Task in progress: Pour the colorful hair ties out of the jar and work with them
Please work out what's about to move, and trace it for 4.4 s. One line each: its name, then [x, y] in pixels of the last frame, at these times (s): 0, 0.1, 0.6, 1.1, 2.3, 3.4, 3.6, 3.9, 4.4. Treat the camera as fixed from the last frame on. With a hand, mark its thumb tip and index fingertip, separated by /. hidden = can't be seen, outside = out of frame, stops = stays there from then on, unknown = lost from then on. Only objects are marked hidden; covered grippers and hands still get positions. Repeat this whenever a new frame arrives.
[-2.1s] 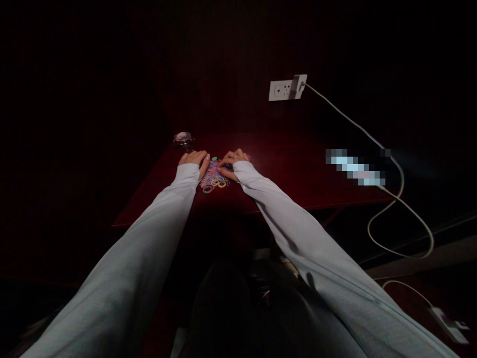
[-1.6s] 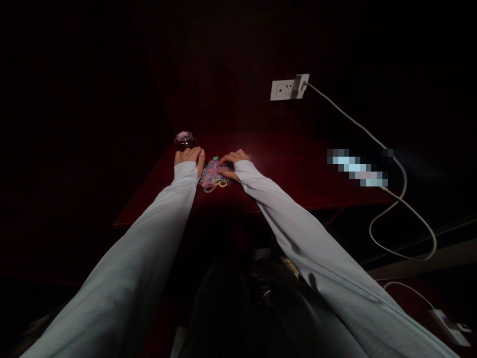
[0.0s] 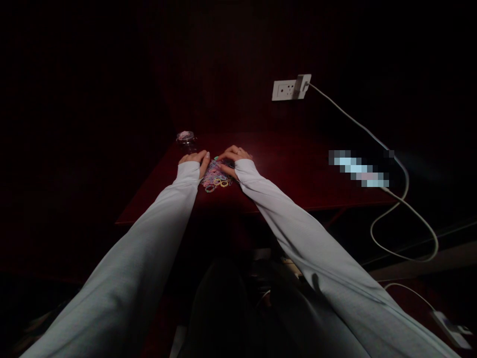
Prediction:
right hand: [216, 165]/[215, 161] [210, 171]/[210, 167] [211, 176]/[210, 172] [212, 171]/[212, 170] [218, 171]/[215, 162] [218, 156]/[220, 159] [218, 157]/[219, 160] [218, 158]/[219, 160] [219, 153]/[221, 162]

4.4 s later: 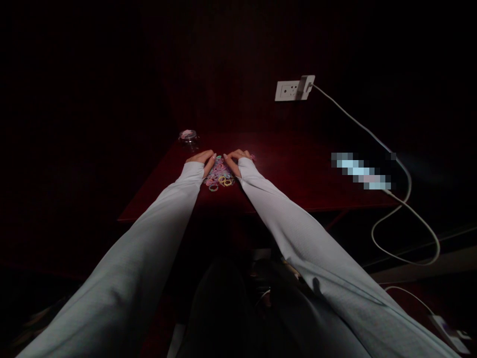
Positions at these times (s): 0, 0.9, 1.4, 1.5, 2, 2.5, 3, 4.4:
right hand: [220, 152]/[223, 161] [223, 160]/[223, 164] [223, 163]/[225, 166] [223, 163]/[225, 166] [224, 161]/[227, 166] [224, 161]/[226, 166] [222, 159]/[223, 164] [223, 157]/[225, 164]

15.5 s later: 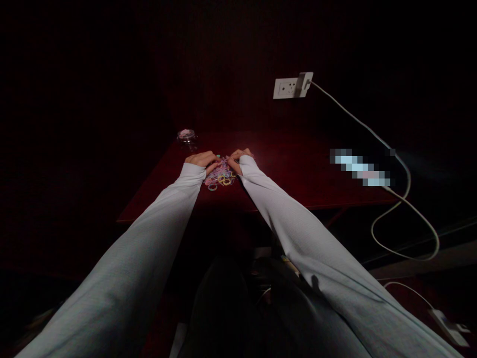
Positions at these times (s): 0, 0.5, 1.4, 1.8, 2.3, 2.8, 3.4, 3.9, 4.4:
left hand: [219, 162]/[219, 161] [218, 162]/[218, 161] [218, 162]/[217, 162] [222, 165]/[224, 166] [223, 165]/[226, 167] [217, 160]/[219, 160] [223, 165]/[229, 165] [220, 164]/[226, 162] [220, 162]/[225, 161]
right hand: [221, 155]/[228, 168] [222, 156]/[227, 168] [225, 156]/[229, 167] [225, 156]/[229, 168] [225, 155]/[228, 167] [236, 148]/[233, 160] [232, 152]/[233, 162] [228, 153]/[231, 164] [227, 153]/[229, 166]

